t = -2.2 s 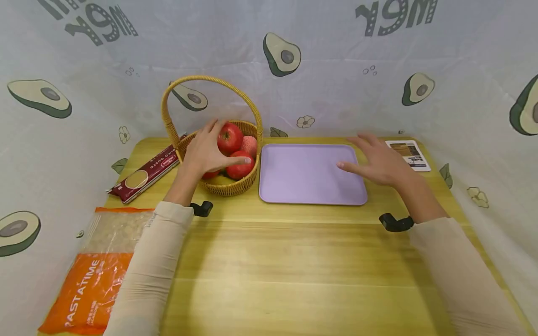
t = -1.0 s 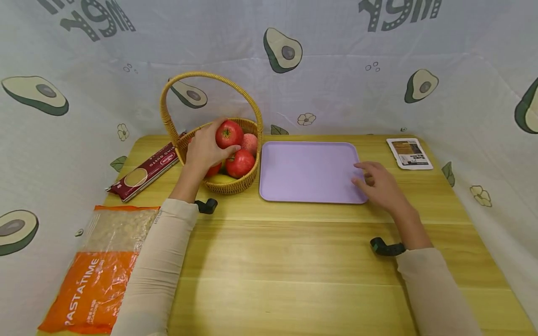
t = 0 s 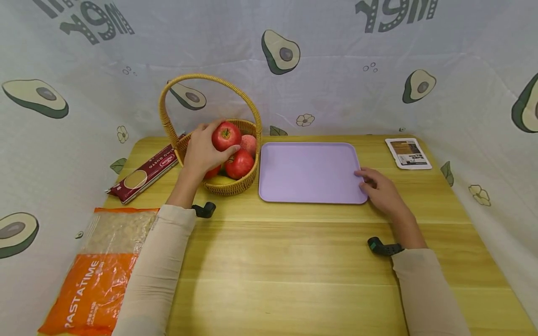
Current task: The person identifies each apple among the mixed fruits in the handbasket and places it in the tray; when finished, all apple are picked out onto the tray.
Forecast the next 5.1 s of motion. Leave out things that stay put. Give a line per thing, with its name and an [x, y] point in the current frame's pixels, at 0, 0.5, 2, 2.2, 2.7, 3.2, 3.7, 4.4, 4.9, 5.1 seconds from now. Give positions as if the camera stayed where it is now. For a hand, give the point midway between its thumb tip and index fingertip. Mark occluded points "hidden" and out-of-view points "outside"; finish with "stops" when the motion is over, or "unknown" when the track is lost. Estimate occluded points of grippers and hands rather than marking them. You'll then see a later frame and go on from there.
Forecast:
red apple: [226, 136] [226, 137] [263, 152] [277, 154] [295, 149] [289, 147] stops
left hand: [241, 131] [241, 131] [273, 148] [287, 149] [305, 144] [299, 141] [296, 142] [299, 148] [294, 162] [280, 160]

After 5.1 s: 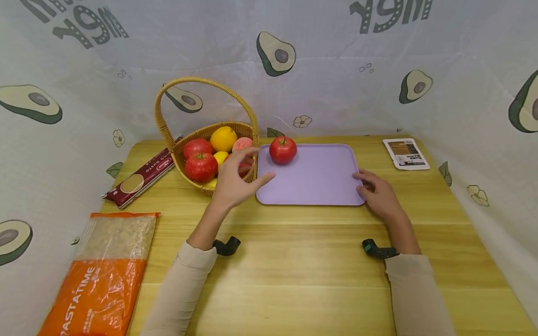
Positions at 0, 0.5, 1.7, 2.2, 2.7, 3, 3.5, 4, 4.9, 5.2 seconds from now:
red apple: [201, 167] [201, 167] [201, 163] [203, 164] [203, 165] [202, 164] [201, 157] [207, 156] [240, 159] [253, 161]
left hand: [276, 162] [237, 153] [217, 156] [217, 160] [217, 161] [216, 160] [216, 152] [222, 150] [257, 153] [268, 157]

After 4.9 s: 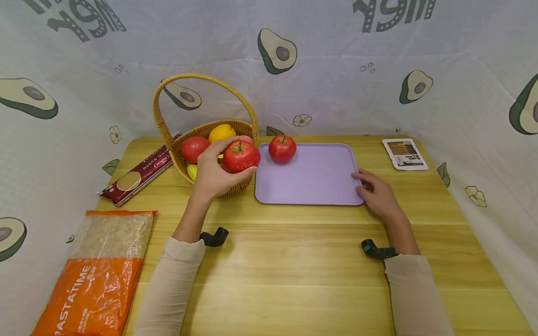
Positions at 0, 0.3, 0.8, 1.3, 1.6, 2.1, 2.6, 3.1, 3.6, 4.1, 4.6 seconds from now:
red apple: [241, 158] [254, 160] [284, 158] [308, 155] [317, 150] [319, 148] stops
left hand: [257, 152] [269, 156] [298, 152] [321, 151] [328, 145] [331, 144] [333, 146] [331, 151] [304, 159] [257, 156] [245, 157]

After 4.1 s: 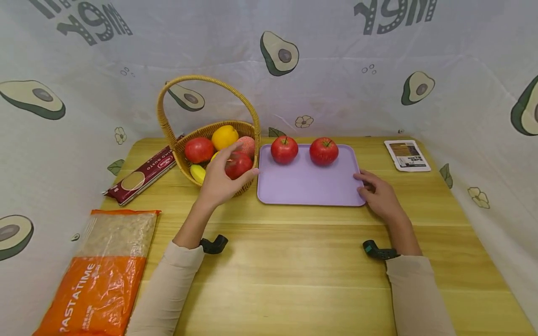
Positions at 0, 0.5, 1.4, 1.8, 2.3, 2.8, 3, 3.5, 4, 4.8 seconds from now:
red apple: [239, 166] [239, 166] [239, 166] [238, 165] [239, 164] [238, 163] [237, 162] [232, 157] [232, 155] [249, 155]
left hand: [259, 156] [247, 158] [246, 159] [247, 161] [249, 160] [248, 160] [248, 159] [246, 154] [247, 150] [263, 152]

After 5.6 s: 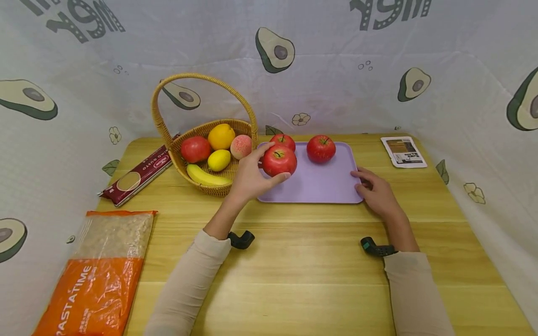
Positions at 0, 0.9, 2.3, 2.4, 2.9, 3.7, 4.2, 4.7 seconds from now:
red apple: [279, 161] [285, 169] [282, 174] stops
left hand: [291, 158] [295, 166] [274, 159] [265, 155] [220, 143] [205, 140] [206, 137] [210, 142]

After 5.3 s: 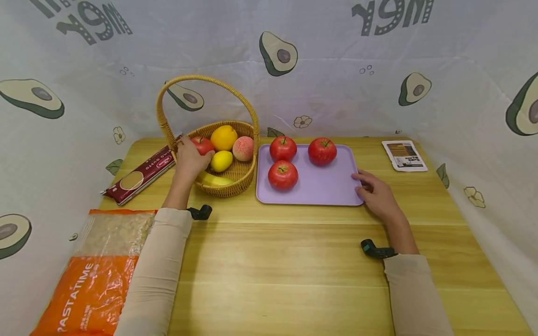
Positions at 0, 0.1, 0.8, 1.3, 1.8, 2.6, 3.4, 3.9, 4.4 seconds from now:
red apple: [202, 147] [202, 146] [206, 142] [216, 145] [234, 152] [275, 158] [322, 170] [327, 174] [327, 175]
left hand: [206, 142] [206, 142] [214, 138] [225, 141] [244, 149] [287, 156] [334, 167] [337, 170] [338, 171]

